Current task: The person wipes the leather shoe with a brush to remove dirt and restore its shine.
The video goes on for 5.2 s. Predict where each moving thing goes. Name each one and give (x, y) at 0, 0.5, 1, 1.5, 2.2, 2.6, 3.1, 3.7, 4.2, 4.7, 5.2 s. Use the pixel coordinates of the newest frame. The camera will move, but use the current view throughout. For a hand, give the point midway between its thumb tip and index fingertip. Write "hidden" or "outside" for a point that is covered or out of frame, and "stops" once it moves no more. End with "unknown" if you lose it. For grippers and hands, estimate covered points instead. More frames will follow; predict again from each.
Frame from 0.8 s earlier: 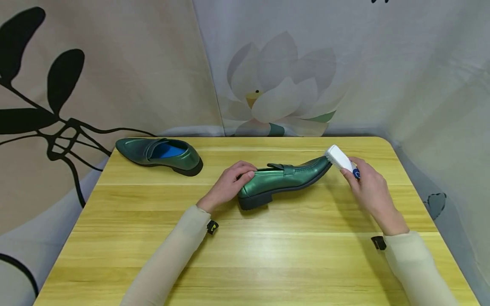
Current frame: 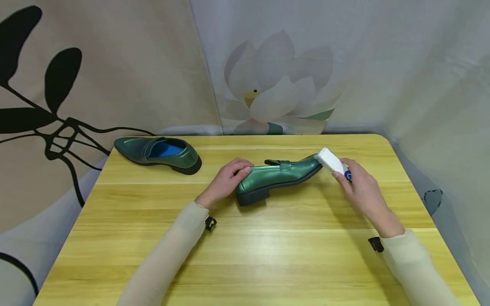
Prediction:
white shoe brush with blue handle: (335, 164) (342, 162) (329, 177) (344, 162) (316, 184) (323, 176) (311, 180) (303, 178) (295, 178) (264, 190) (272, 184)
right hand: (333, 168) (340, 165) (327, 179) (341, 166) (315, 189) (320, 181) (309, 184) (303, 183) (292, 184) (262, 194) (270, 189)

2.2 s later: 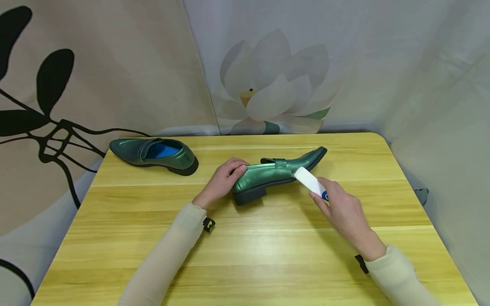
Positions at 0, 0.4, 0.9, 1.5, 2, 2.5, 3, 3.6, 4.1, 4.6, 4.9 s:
white shoe brush with blue handle: (312, 183) (319, 175) (308, 178) (300, 177) (292, 177) (260, 189) (269, 183) (260, 198) (266, 196) (277, 192) (294, 188)
right hand: (312, 187) (316, 180) (306, 183) (299, 182) (289, 183) (259, 193) (267, 189) (257, 199) (262, 198) (274, 193) (289, 189)

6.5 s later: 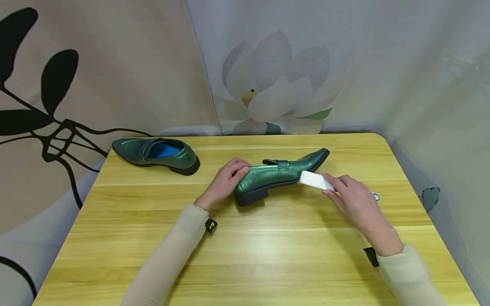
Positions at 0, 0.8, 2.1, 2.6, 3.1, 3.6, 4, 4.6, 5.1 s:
white shoe brush with blue handle: (321, 182) (337, 166) (324, 160) (301, 170) (264, 184) (284, 179) (301, 180) (317, 175) (330, 162)
right hand: (319, 184) (337, 170) (323, 164) (299, 172) (264, 184) (282, 182) (300, 182) (316, 179) (329, 164)

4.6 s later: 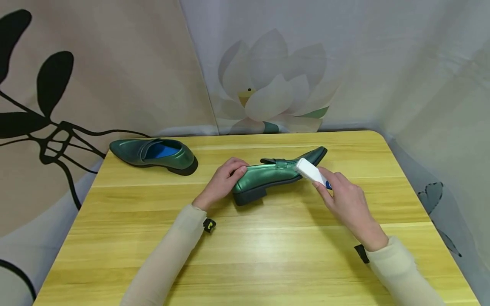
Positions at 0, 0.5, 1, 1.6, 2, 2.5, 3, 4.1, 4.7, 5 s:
green leather loafer: (278, 174) (278, 175) (279, 175) (280, 177) (276, 162) (277, 169) stops
white shoe brush with blue handle: (315, 173) (328, 160) (339, 151) (342, 150) (341, 153) (334, 157) (322, 163) (276, 166) (282, 175) (280, 175)
right hand: (314, 177) (327, 162) (337, 152) (341, 152) (339, 155) (332, 158) (319, 165) (275, 169) (281, 177) (279, 178)

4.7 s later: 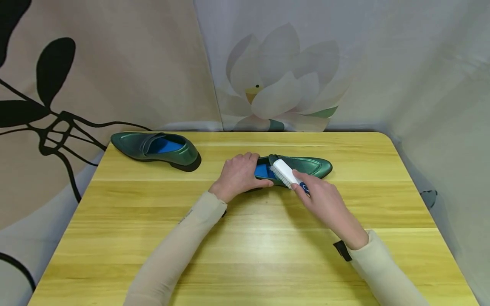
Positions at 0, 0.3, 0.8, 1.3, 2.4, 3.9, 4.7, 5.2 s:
white shoe brush with blue handle: (289, 175) (287, 175) (283, 165) (286, 171) (285, 165) (290, 165) (289, 159) (299, 184)
right hand: (287, 178) (285, 178) (281, 168) (284, 174) (281, 168) (291, 171) (289, 165) (299, 190)

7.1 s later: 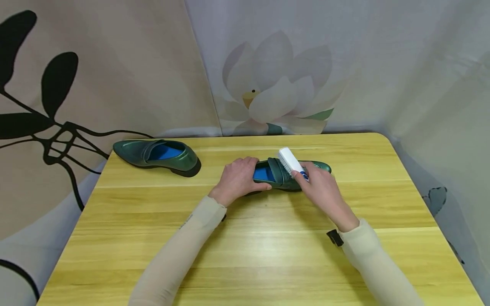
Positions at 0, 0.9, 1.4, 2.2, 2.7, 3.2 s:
white shoe brush with blue handle: (293, 163) (323, 173) (302, 172) (314, 172) (318, 167) (300, 169)
right hand: (292, 169) (322, 179) (304, 178) (314, 178) (316, 173) (301, 175)

